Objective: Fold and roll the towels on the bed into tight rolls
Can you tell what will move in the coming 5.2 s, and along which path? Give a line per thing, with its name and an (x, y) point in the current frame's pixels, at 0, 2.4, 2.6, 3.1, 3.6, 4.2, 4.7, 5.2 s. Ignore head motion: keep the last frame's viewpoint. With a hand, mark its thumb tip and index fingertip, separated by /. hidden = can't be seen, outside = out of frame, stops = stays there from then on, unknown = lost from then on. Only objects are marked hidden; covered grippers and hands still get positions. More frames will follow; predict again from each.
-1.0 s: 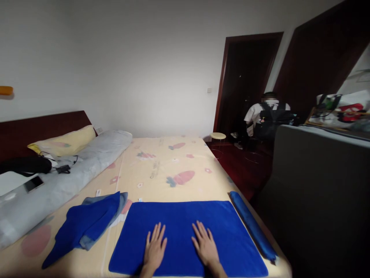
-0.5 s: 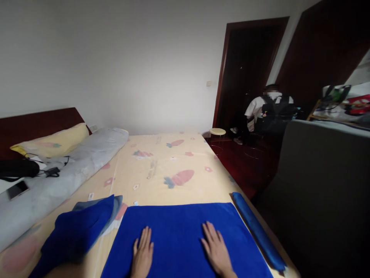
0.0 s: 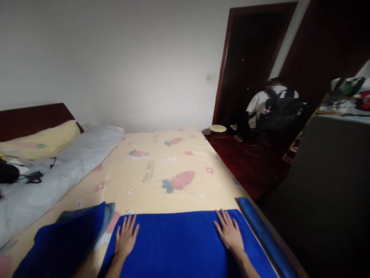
blue towel: (182, 244) (183, 242) (189, 240) (184, 203) (175, 202) (171, 206) (168, 206) (166, 211)
left hand: (137, 226)/(135, 215) (182, 211)/(182, 210) (182, 198)/(179, 198) (149, 169)/(147, 169) (131, 166)/(126, 168) (123, 182)/(120, 173) (117, 181)/(114, 175) (110, 184)/(107, 183)
right hand: (213, 223)/(216, 211) (173, 220)/(171, 207) (189, 247)/(195, 224) (239, 198)/(237, 191) unknown

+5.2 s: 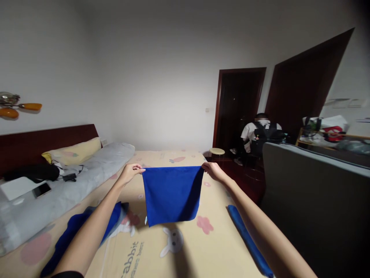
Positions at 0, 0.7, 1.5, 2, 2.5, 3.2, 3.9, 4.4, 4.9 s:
blue towel: (172, 194) (170, 192) (176, 230) (177, 249) stops
left hand: (145, 170)/(142, 171) (150, 171)/(146, 173) (149, 264)/(148, 268) outside (172, 275)/(175, 255) outside/(177, 259) outside/(167, 256) (162, 271)/(164, 251) (169, 242)/(174, 228)
right hand: (202, 166)/(202, 171) (189, 166)/(192, 171) (208, 252)/(207, 260) outside outside/(176, 259) outside/(178, 263) (193, 277)/(190, 255) (194, 265)/(194, 246) (178, 241)/(174, 229)

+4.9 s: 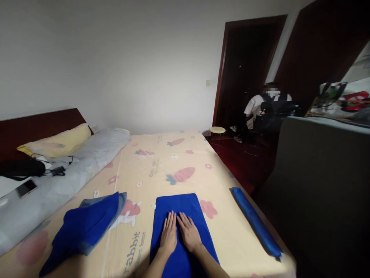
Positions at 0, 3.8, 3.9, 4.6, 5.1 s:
left hand: (172, 228)/(176, 214) (149, 254)/(150, 257) (148, 256)/(151, 260) (165, 254)/(162, 243) (169, 269)/(177, 253)
right hand: (181, 227)/(176, 215) (215, 247)/(213, 250) (215, 249)/(214, 250) (196, 250)/(199, 243) (196, 269)/(189, 255)

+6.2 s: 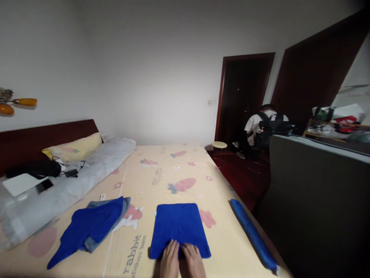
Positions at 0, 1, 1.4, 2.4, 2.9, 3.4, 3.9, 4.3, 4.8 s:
blue towel: (179, 229) (180, 244) (180, 240) (179, 238) (179, 246) (179, 246) (179, 245) (180, 254) (181, 253)
left hand: (170, 257)/(177, 244) (146, 274)/(156, 266) (148, 261)/(153, 250) (151, 263)/(160, 250) (151, 258)/(156, 247) (165, 274)/(172, 254) (148, 271)/(159, 254) (149, 264)/(154, 255) (174, 271)/(178, 252)
right hand: (188, 258)/(181, 246) (210, 271)/(203, 266) (209, 256)/(205, 244) (210, 262)/(200, 248) (207, 256)/(201, 242) (192, 271)/(189, 252) (210, 262)/(200, 249) (208, 260)/(205, 251) (186, 270)/(180, 251)

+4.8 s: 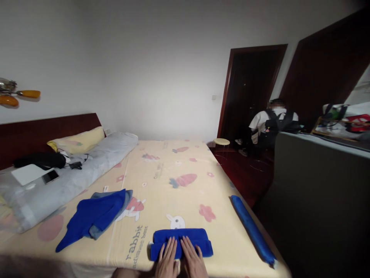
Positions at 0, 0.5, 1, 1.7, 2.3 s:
left hand: (174, 259)/(178, 242) (156, 258)/(163, 240) (152, 249)/(156, 242) (173, 254)/(176, 236) (167, 250)/(169, 231)
right hand: (185, 259)/(180, 241) (206, 255)/(200, 238) (205, 248)/(202, 238) (186, 254)/(182, 236) (197, 248)/(192, 230)

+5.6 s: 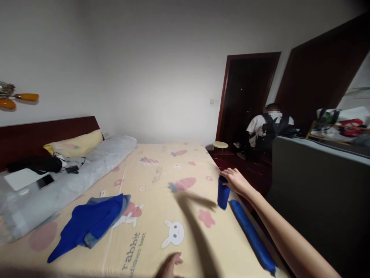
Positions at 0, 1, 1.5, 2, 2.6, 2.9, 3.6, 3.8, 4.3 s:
blue towel: (224, 192) (234, 220) (239, 235) stops
blue towel: (90, 222) (90, 222) (91, 220) (100, 206) (166, 229) (168, 231) (171, 242) (171, 243) (182, 244)
left hand: outside/(181, 254) (117, 238)/(119, 230) (103, 233)/(105, 232) (120, 193)/(122, 190) (182, 252)/(183, 243) (182, 266)/(185, 254) (174, 264)/(178, 260) (167, 245)/(169, 241) (151, 247)/(160, 236)

